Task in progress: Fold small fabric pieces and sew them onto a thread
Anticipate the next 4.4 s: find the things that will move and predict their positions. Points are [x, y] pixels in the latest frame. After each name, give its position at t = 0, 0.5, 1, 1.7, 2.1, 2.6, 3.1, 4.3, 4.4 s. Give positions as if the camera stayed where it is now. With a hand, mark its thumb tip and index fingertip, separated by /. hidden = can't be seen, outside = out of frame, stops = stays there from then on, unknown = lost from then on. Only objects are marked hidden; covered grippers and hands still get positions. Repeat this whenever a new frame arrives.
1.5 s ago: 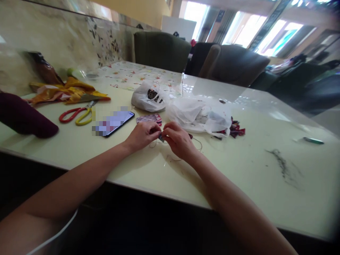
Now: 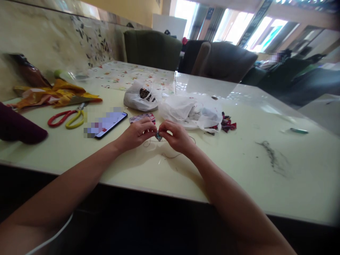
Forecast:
small blue-green patterned fabric piece: [158, 136] [156, 130] [156, 129] [156, 128] [156, 130] stops
left hand: [156, 132]/[156, 134] [160, 133]/[158, 125] stops
right hand: [160, 133]/[162, 135] [160, 129]/[162, 133] [160, 127]/[159, 134] [161, 127]/[160, 132] [160, 128]/[161, 132] [160, 128]/[161, 132] [159, 129]/[161, 134] [160, 127]/[158, 128] [160, 127]/[158, 129]

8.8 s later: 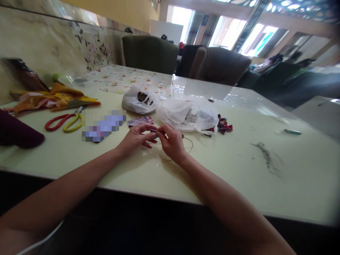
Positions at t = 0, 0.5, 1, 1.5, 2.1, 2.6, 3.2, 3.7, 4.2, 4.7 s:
left hand: [159, 134]/[156, 129] [156, 131]/[153, 131] [156, 130]/[153, 130] [156, 131]/[153, 130] [157, 133]/[155, 131] [160, 137]/[157, 135] [160, 137]/[157, 134] [157, 133]/[154, 131] [155, 131]/[152, 131] [153, 128]/[150, 127]

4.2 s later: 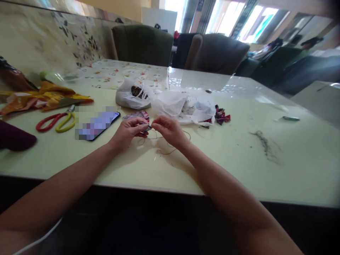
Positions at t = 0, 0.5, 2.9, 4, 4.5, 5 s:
needle with long dark thread: [156, 138] [157, 138] [206, 162] [207, 160] [159, 140] [159, 141]
right hand: [151, 125]/[153, 129] [154, 123]/[154, 127] [311, 139]/[317, 148] [151, 126]/[153, 130] [152, 123]/[153, 126] [150, 124]/[156, 130]

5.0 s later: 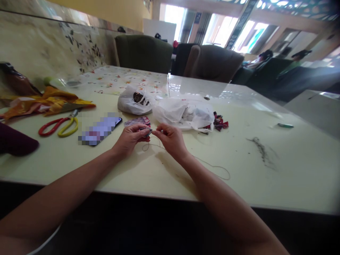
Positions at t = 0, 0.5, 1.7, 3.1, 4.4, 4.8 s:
right hand: [153, 130]/[158, 136] [153, 131]/[154, 135] [155, 131]/[155, 135] [156, 132]/[156, 137] [154, 131]/[149, 130] [154, 131]/[151, 133]

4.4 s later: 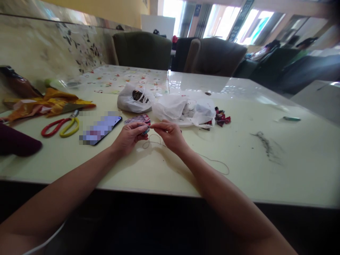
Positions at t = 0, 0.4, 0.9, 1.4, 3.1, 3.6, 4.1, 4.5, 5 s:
small blue-green patterned fabric piece: [146, 131] [146, 132] [148, 135] [145, 131] [142, 128] [140, 127] [144, 129] stops
needle with long dark thread: [160, 144] [161, 144] [162, 144] [162, 145] hidden [181, 145] [155, 126] [178, 126] [189, 117]
right hand: [153, 128]/[148, 128] [153, 129]/[151, 131] [151, 131]/[150, 134] [156, 128]/[158, 131] unknown

